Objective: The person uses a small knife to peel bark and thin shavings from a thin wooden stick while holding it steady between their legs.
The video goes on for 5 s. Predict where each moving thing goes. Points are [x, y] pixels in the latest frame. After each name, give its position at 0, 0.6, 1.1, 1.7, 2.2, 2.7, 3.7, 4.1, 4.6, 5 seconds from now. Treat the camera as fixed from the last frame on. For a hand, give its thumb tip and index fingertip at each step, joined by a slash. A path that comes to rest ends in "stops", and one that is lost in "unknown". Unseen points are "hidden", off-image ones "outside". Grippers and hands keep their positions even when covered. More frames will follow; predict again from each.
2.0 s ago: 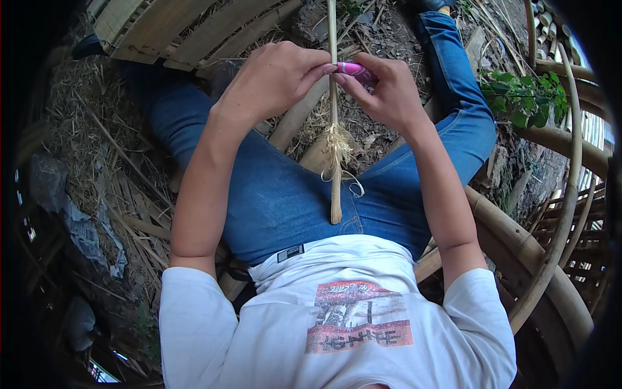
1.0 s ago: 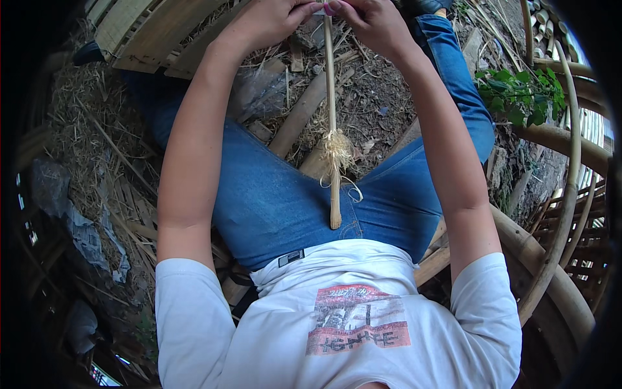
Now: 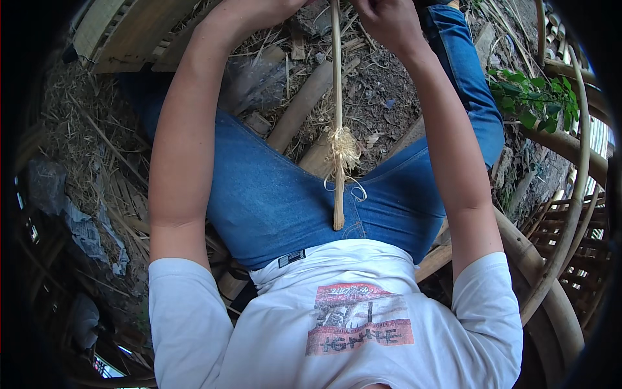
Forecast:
small knife with pink handle: hidden outside [334, 11] [337, 24] [338, 60] [338, 91] outside [336, 16] [336, 26] [336, 26]
left hand: outside outside [322, 9]/[314, 17] [325, 20]/[319, 29] [326, 57]/[318, 58] [327, 92]/[318, 90] outside [323, 8]/[318, 10] [326, 21]/[317, 23] [326, 20]/[314, 27]
right hand: outside outside [343, 5]/[337, 9] [346, 18]/[339, 15] [342, 56]/[339, 56] [342, 88]/[343, 88] outside [340, 9]/[336, 7] [342, 23]/[338, 22] [341, 20]/[337, 20]

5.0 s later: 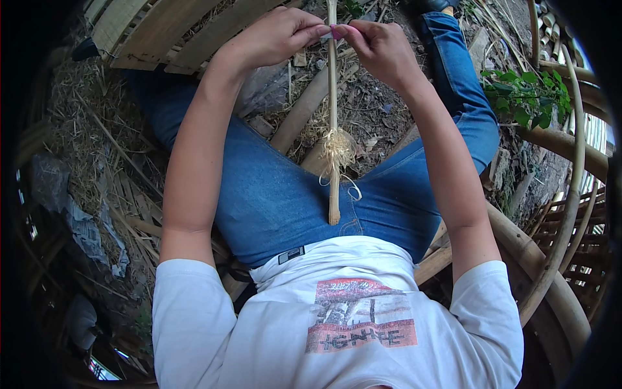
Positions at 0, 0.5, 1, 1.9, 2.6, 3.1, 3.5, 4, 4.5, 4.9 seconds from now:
small knife with pink handle: [335, 33] [337, 77] [339, 114] [348, 8] [353, 24] [358, 63] [357, 81] [357, 98] [343, 7] [341, 4]
left hand: [326, 27]/[315, 34] [327, 74]/[322, 74] [326, 112]/[319, 111] [339, 3]/[332, 12] [346, 24]/[347, 24] [350, 63]/[348, 62] [345, 82]/[345, 80] [342, 98]/[344, 94] outside/[327, 0] outside
right hand: [340, 27]/[336, 27] [339, 74]/[340, 76] [342, 111]/[351, 116] [354, 0]/outside [357, 19]/[359, 20] [361, 59]/[361, 60] [357, 81]/[373, 85] [358, 97]/[376, 104] outside/[346, 3] outside/[341, 1]

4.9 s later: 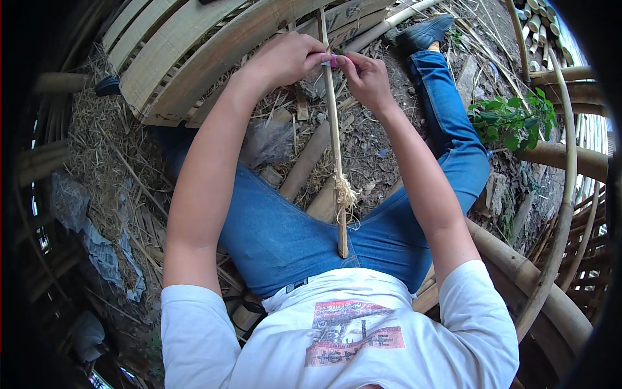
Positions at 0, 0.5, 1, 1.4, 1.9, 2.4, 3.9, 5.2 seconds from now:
small knife with pink handle: [332, 61] [337, 63] [326, 65] [325, 71] [329, 76] [329, 90] [333, 62] [325, 62]
left hand: [324, 54]/[321, 53] [331, 56]/[321, 54] [316, 63]/[314, 61] [317, 69]/[315, 68] [319, 75]/[319, 71] [322, 89]/[319, 88] [323, 59]/[321, 58] [321, 61]/[314, 66]
right hand: [337, 55]/[332, 58] [341, 55]/[336, 61] [328, 60]/[328, 63] [328, 67]/[329, 67] [330, 75]/[338, 78] [333, 89]/[332, 88] [334, 64]/[333, 60] [328, 63]/[325, 60]

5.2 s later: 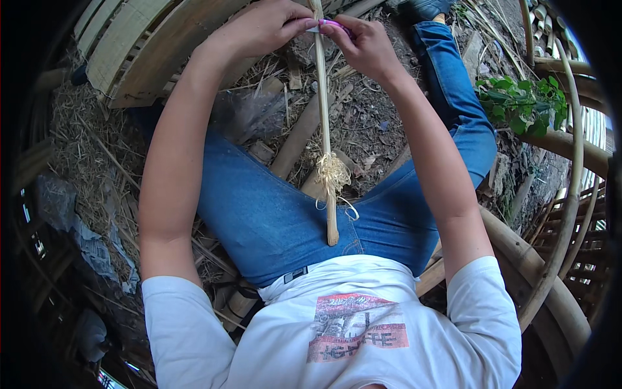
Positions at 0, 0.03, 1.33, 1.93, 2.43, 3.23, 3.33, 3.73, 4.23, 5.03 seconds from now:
small knife with pink handle: [323, 25] [323, 26] [323, 55] [327, 78] [330, 117] [330, 93] [327, 56] [323, 22] [328, 45] [331, 137]
left hand: [319, 23]/[310, 29] [320, 23]/[312, 29] [311, 54]/[309, 54] [318, 80]/[311, 84] [319, 119]/[314, 116] [318, 94]/[312, 94] [316, 57]/[311, 59] [314, 24]/[310, 30] [317, 47]/[315, 48] [320, 138]/[315, 137]
right hand: [327, 27]/[323, 24] [327, 26]/[323, 23] [326, 56]/[325, 53] [330, 82]/[332, 79] [330, 121]/[341, 118] [331, 96]/[343, 95] [327, 60]/[339, 57] [324, 20]/[336, 24] [327, 49]/[334, 47] [333, 139]/[344, 137]

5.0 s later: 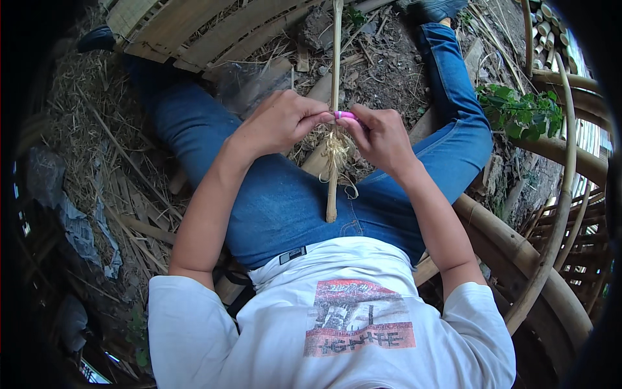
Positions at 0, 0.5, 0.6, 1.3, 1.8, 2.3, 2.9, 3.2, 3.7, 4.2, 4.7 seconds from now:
thin bamboo stick: [334, 102] [334, 102] [334, 102] [334, 102] [334, 102] [334, 102] [334, 102] [334, 102] [334, 102] [345, 82] [370, 97]
small knife with pink handle: [338, 116] [341, 51] [343, 22] [339, 40] [339, 87] [339, 116] [342, 7] [340, 39] [374, 68] [395, 66] [397, 63]
left hand: [328, 115]/[322, 115] [330, 49]/[322, 53] [333, 20]/[324, 24] [332, 36]/[326, 39] [328, 86]/[322, 86] [327, 114]/[321, 114] [331, 7]/[325, 13] [330, 37]/[326, 37] [291, 36]/[292, 47] [349, 80]/[348, 78] [370, 94]/[372, 96]
right hand: [340, 118]/[350, 118] [341, 54]/[352, 54] [343, 23]/[352, 22] [341, 39]/[345, 40] [340, 90]/[348, 91] [341, 119]/[350, 120] [341, 7]/[344, 3] [338, 43]/[347, 43] [384, 72]/[377, 81] [403, 69]/[389, 79] [406, 66]/[395, 80]

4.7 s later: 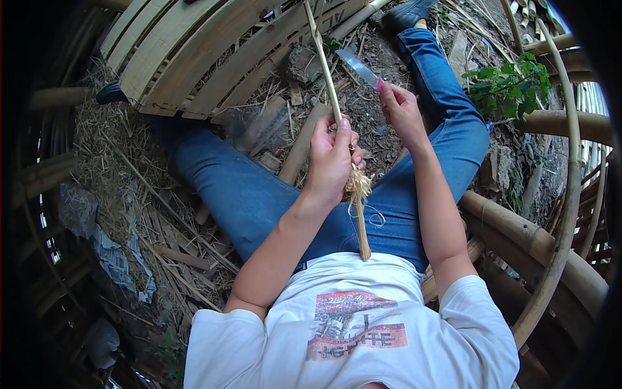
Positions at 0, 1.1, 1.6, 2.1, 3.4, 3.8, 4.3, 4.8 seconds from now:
thin bamboo stick: [338, 119] [392, 143] [392, 144] [403, 147] [363, 141] [355, 142] stops
small knife with pink handle: [373, 80] [400, 63] [429, 59] [458, 69] [408, 85] [391, 96] [350, 86] [348, 89]
left hand: [346, 115]/[351, 117] [416, 198]/[418, 192] [402, 190]/[420, 188] [420, 206]/[418, 207] [367, 145]/[377, 154] [357, 143]/[370, 152] [353, 140]/[366, 151] [352, 139]/[367, 155]
right hand: [381, 81]/[376, 96] [410, 66]/[396, 80] [436, 64]/[425, 72] [463, 74]/[454, 86] [415, 91]/[404, 104] [398, 97]/[392, 109] [358, 89]/[364, 92] [357, 87]/[353, 94]

